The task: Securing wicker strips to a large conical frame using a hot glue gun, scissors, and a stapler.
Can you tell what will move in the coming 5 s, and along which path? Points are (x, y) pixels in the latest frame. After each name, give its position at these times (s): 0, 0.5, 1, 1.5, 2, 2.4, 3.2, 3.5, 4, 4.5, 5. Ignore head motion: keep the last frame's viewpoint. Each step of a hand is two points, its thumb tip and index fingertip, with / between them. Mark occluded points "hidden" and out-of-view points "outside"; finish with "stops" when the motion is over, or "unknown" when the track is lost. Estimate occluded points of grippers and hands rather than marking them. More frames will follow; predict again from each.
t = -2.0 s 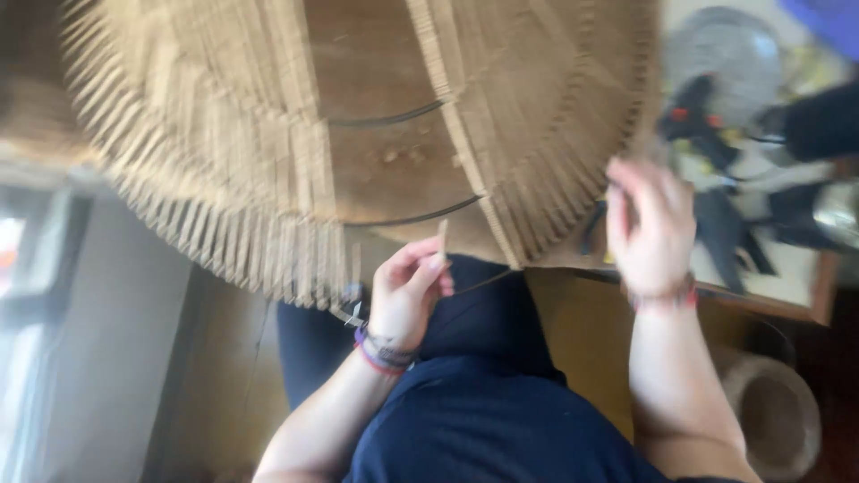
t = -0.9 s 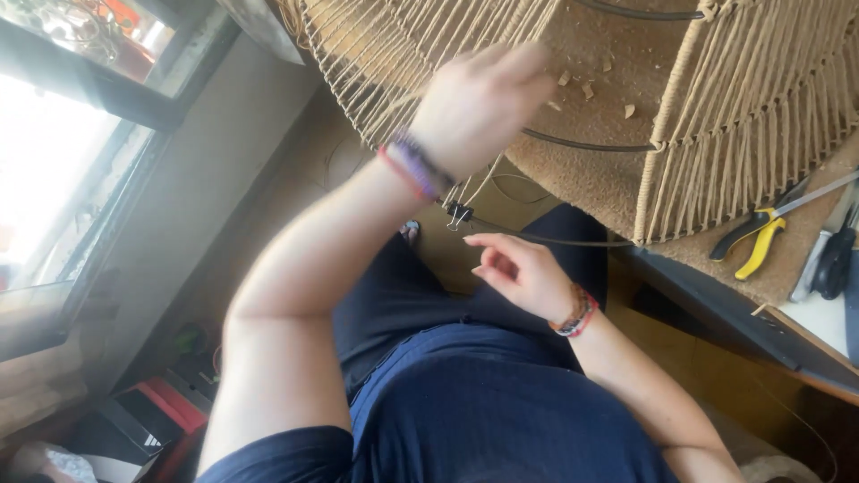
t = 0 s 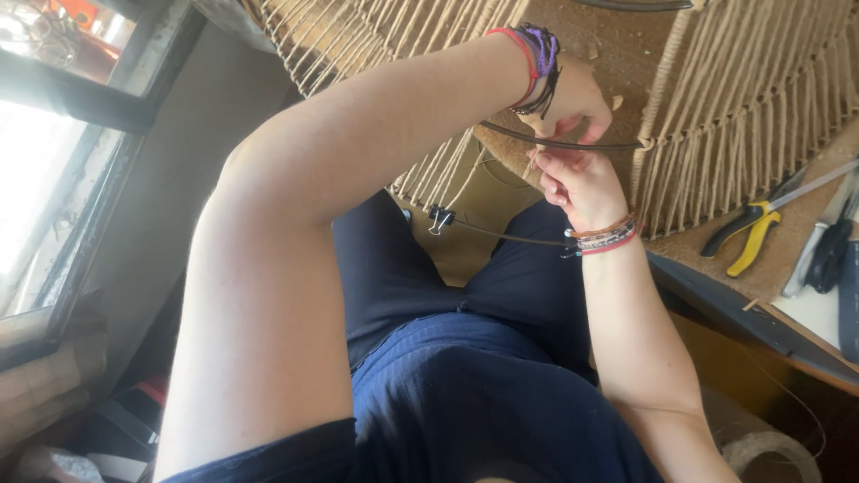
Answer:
tan wicker cord: (532, 161) (499, 103) (505, 88) (500, 83) (502, 84) (501, 84) (500, 84) (502, 82) (501, 84) stops
left hand: (545, 127)/(578, 142) (482, 160)/(472, 161) (470, 210)/(472, 211) (464, 235)/(463, 234) (473, 232)/(471, 214) (474, 232)/(474, 217) (473, 229)/(472, 220) (474, 229)/(474, 219) (475, 229)/(476, 220) (479, 232)/(476, 223) (487, 230)/(479, 224)
right hand: (543, 159)/(536, 155) (516, 180)/(518, 178) (509, 169)/(509, 171) (487, 192)/(495, 192) (486, 197)/(492, 197) (488, 198)/(495, 200) (489, 198)/(495, 202) (482, 207)/(488, 206) (482, 207)/(490, 209) stops

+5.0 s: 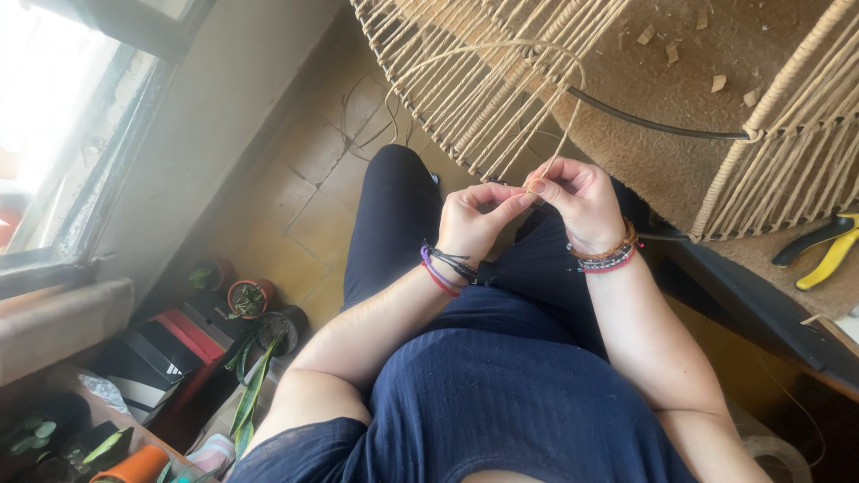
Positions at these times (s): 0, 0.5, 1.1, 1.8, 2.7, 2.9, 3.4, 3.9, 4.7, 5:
tan wicker cord: (570, 52) (567, 65) (565, 82) (586, 84) (609, 71) (613, 70) (612, 74) (621, 88) (659, 110) (670, 106)
yellow and black pliers: (832, 241) (832, 241) (832, 241) (833, 316) (622, 218) (617, 219) (609, 225) (615, 250) (636, 253) (650, 244)
left hand: (534, 203)/(524, 197) (529, 204)/(521, 200) (526, 198)/(519, 200) (543, 213)/(541, 213) (550, 202)/(548, 205) (554, 204)/(551, 207) (559, 209)/(553, 209) (568, 223)/(566, 220) (601, 208)/(598, 201) (612, 204)/(609, 205)
right hand: (529, 181)/(536, 187) (571, 168)/(566, 173) outside/(824, 257) (809, 346)/(812, 335) (650, 244)/(626, 201) (644, 244)/(621, 202) (634, 246)/(616, 208) (634, 282)/(617, 239) (644, 273)/(644, 252) (664, 261)/(659, 233)

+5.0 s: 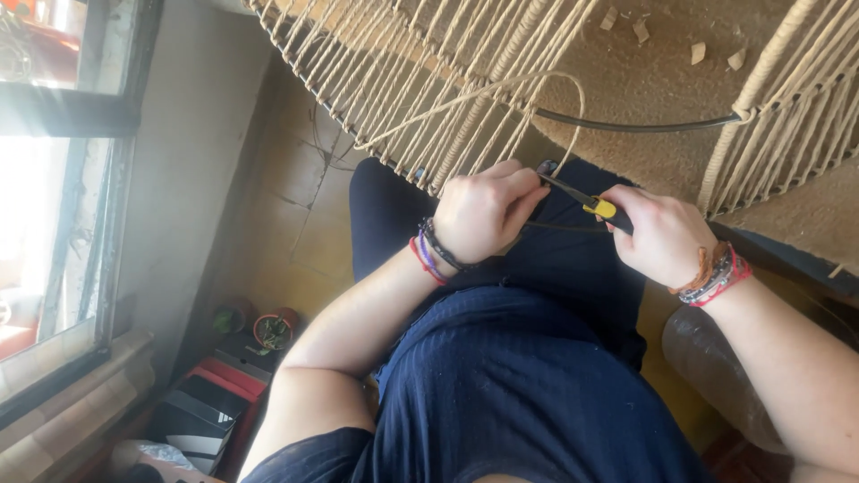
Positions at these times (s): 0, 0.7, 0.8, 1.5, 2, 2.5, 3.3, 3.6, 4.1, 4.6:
tan wicker cord: (569, 76) (577, 64) (580, 63) (583, 60) (589, 58) (592, 57) (592, 59) (592, 62) (603, 62) (694, 28)
yellow and black pliers: (603, 209) (603, 195) (600, 193) (599, 192) (595, 193) (591, 198) (590, 191) (586, 192) (699, 201) outside
left hand: (537, 191)/(535, 192) (544, 184)/(549, 186) (545, 186)/(550, 186) (543, 185)/(549, 181) (542, 188)/(548, 182) (543, 186)/(546, 190) (535, 186)/(541, 173) (527, 187)/(538, 172) (504, 190)/(504, 153) (725, 182)/(731, 166)
right hand: (621, 223)/(609, 196) (621, 208)/(603, 180) (621, 213)/(597, 175) (616, 203)/(599, 180) (611, 212)/(601, 183) (604, 218)/(587, 185) (599, 213)/(584, 180) (593, 215)/(580, 185) (672, 237)/(681, 194) (842, 160)/outside

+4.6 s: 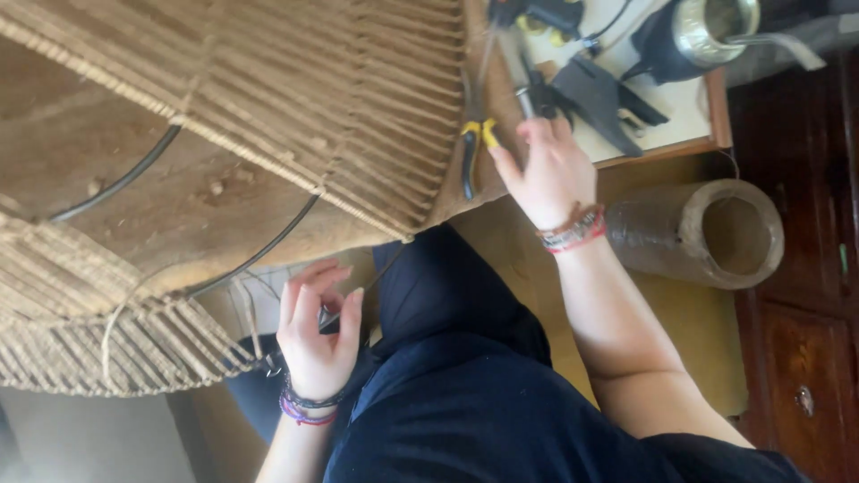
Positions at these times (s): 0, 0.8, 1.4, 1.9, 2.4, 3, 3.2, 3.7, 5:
tan wicker cord: (168, 268) (168, 268) (168, 268) (186, 277) (201, 277) (208, 272) (210, 271) (213, 275) (190, 279)
gray plier stapler: (597, 101) (513, 216) (439, 280) (400, 279) (401, 323) (396, 323) (396, 322) (389, 329) (357, 395)
left hand: (355, 287)/(350, 273) (437, 292)/(421, 235) (263, 369)/(238, 347) (270, 366)/(280, 363) (275, 370)/(286, 367) (273, 360)/(283, 355) (275, 360)/(284, 355) (277, 360)/(287, 356) (265, 349)/(269, 344)
right hand: (492, 155)/(524, 135) (497, 283)/(478, 240) (407, 343)/(397, 310) (387, 312)/(370, 285) (384, 354)/(369, 326) (383, 345)/(372, 319) (380, 351)/(383, 323) (387, 361)/(377, 324) (386, 399)/(351, 362)

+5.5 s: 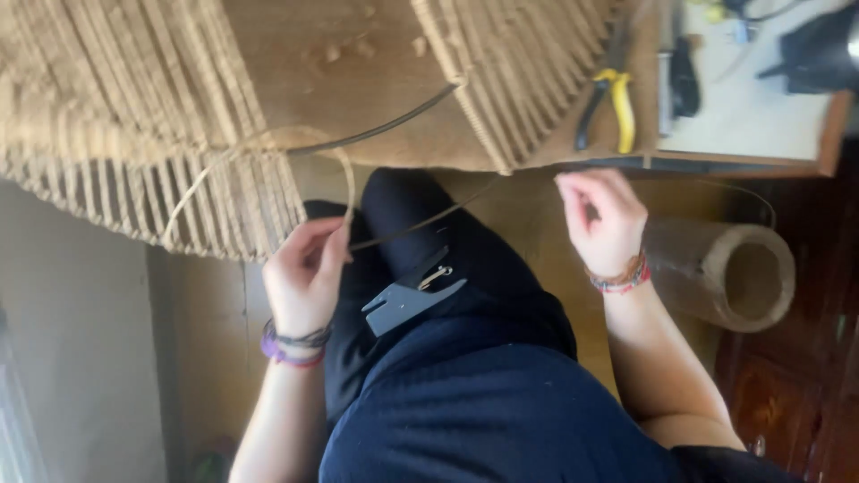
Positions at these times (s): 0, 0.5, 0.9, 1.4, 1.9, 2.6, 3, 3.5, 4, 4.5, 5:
tan wicker cord: (311, 130) (319, 131) (316, 139) (319, 135) (335, 129) (338, 119) stops
small black scissors: (685, 78) (685, 78) (674, 47) (705, 61) (411, 249) (348, 261) (350, 267) (352, 263) (351, 255) (336, 251) (327, 251)
left hand: (342, 230)/(348, 220) (348, 227)/(346, 217) (350, 228)/(346, 217) (351, 230)/(349, 218) (376, 234)/(371, 221) (369, 244)/(372, 222) stops
right hand: (565, 183)/(561, 180) (671, 79)/(670, 61) (663, 79)/(672, 73) (718, 88)/(719, 74) (451, 245)/(453, 233) (445, 245)/(421, 228) (444, 253)/(421, 230) (447, 249)/(427, 227) (451, 238)/(423, 225) (449, 223)/(417, 219) (444, 221)/(412, 218)

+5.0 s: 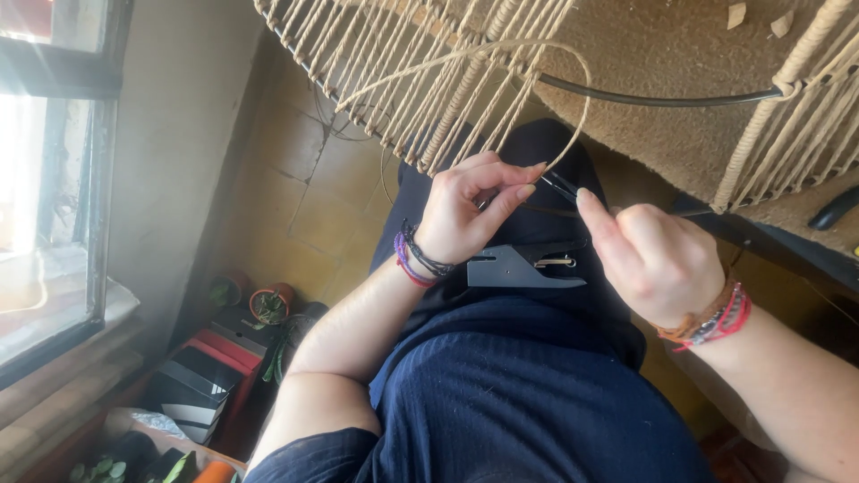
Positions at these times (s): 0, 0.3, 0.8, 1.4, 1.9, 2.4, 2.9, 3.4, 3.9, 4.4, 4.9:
small black scissors: (564, 188) (584, 206) (582, 202) (557, 184) (557, 189) (557, 186) (560, 189) (558, 187) (560, 186) (554, 180) (552, 181)
right hand: (612, 206)/(586, 187) (590, 226)/(583, 200) (597, 216)/(586, 191) (600, 200)/(568, 189) (590, 210)/(569, 192) (587, 207)/(568, 184) (584, 207)/(567, 185) (578, 208)/(567, 186) (586, 204)/(568, 184) stops

